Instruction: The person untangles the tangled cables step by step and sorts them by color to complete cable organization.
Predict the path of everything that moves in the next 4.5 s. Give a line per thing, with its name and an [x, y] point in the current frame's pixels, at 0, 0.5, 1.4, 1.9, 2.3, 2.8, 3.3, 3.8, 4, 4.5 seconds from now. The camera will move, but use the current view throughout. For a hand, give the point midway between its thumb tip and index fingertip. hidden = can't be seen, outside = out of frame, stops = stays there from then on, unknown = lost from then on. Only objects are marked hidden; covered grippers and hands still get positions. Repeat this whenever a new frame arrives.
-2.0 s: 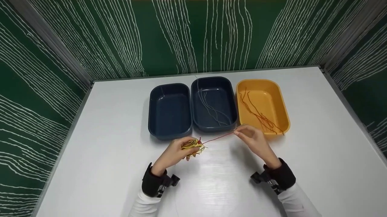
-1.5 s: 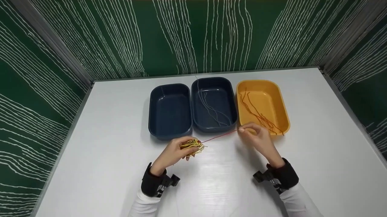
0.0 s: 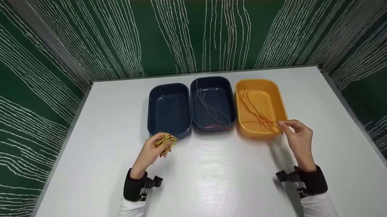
tangled bundle of mostly yellow cables: [166, 143] [166, 143] [167, 142] [168, 143] [168, 144] [168, 143] [169, 143] [170, 143] [172, 143] [182, 143]
thin red cable: [243, 123] [252, 117] [276, 109] [273, 108] [268, 108] [262, 112] stops
left hand: [180, 139] [180, 139] [181, 139] [182, 140] [182, 140] [183, 140] [183, 139] [184, 140] [187, 140] [196, 140]
right hand: [287, 121] [299, 124] [320, 121] [315, 117] [306, 115] [294, 117] [293, 120] [292, 123] [291, 122] [278, 121]

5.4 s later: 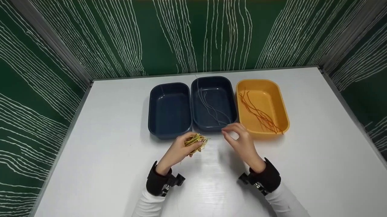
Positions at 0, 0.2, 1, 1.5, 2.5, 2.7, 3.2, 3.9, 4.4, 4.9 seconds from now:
tangled bundle of mostly yellow cables: [197, 142] [198, 142] [201, 142] [201, 142] [191, 141] [192, 141] [176, 137] [162, 135] stops
thin red cable: hidden hidden hidden hidden [220, 133] [221, 132] [229, 131] [239, 130] [248, 125] [260, 115]
left hand: [210, 140] [211, 140] [214, 140] [215, 141] [203, 140] [203, 140] [189, 136] [173, 135] stops
right hand: [230, 131] [224, 134] [217, 139] [218, 140] [244, 127] [247, 125] unknown

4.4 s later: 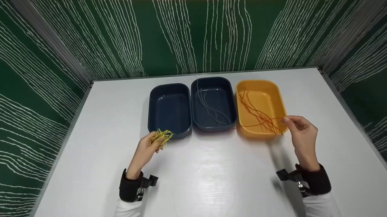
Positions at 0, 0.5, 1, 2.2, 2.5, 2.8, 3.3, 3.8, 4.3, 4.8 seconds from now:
tangled bundle of mostly yellow cables: [161, 137] [162, 138] [162, 139] [164, 140] [164, 141] [166, 141] [169, 142] [180, 142] [193, 142] [205, 144]
thin red cable: [248, 126] [260, 116] [287, 108] [273, 113] [270, 117] [267, 121] [262, 123] [259, 131] [256, 129] [256, 129]
left hand: [172, 137] [173, 138] [173, 139] [174, 141] [175, 141] [175, 141] [179, 142] [190, 143] [204, 140] [216, 142]
right hand: [292, 117] [315, 112] [333, 109] [312, 108] [306, 111] [300, 114] [291, 122] [288, 122] [276, 122] [236, 135]

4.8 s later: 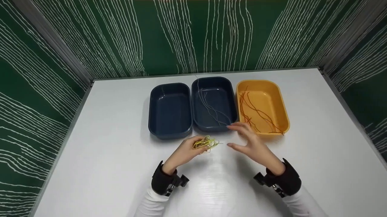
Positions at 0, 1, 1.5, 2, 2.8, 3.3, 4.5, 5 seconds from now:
tangled bundle of mostly yellow cables: [206, 143] [208, 146] [208, 145] [215, 138] [222, 136] [226, 138] [238, 135] [237, 139]
thin yellow cable: hidden hidden hidden [207, 141] [207, 134] [201, 134] [196, 133] [196, 137]
left hand: [216, 141] [217, 142] [217, 138] [215, 141] [208, 137] [196, 133] [181, 134] [184, 135]
right hand: [236, 135] [214, 151] [213, 149] [218, 141] [224, 139] [230, 142] [243, 137] [243, 141]

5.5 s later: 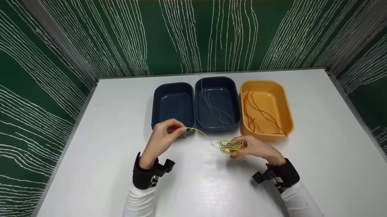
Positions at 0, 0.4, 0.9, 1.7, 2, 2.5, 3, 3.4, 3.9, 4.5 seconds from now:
tangled bundle of mostly yellow cables: [230, 146] [219, 151] [212, 155] [230, 144] [239, 136] [243, 139] [248, 141] [250, 131] [251, 125] [274, 131]
thin yellow cable: [199, 131] [203, 127] [212, 126] [198, 127] [203, 130] [204, 135] [202, 137] [206, 137] [212, 140] [169, 126]
left hand: [194, 128] [198, 123] [209, 121] [191, 123] [188, 129] [188, 134] [186, 135] [190, 142] [197, 147] [152, 129]
right hand: [238, 150] [230, 157] [218, 160] [235, 148] [244, 142] [250, 146] [256, 148] [255, 139] [257, 131] [280, 138]

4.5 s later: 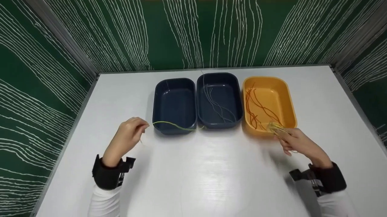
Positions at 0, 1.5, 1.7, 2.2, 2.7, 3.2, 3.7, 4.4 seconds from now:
tangled bundle of mostly yellow cables: [277, 130] [253, 135] [253, 136] [253, 137] [252, 137] [248, 135] [237, 134] [231, 137]
thin yellow cable: [172, 124] [163, 97] [165, 98] [168, 101] [178, 110] [183, 107] stops
left hand: [155, 126] [160, 106] [161, 107] [166, 109] [169, 111] [182, 112] [222, 128] [227, 133]
right hand: [283, 137] [258, 140] [257, 140] [256, 141] [255, 142] [251, 139] [240, 140] [235, 143]

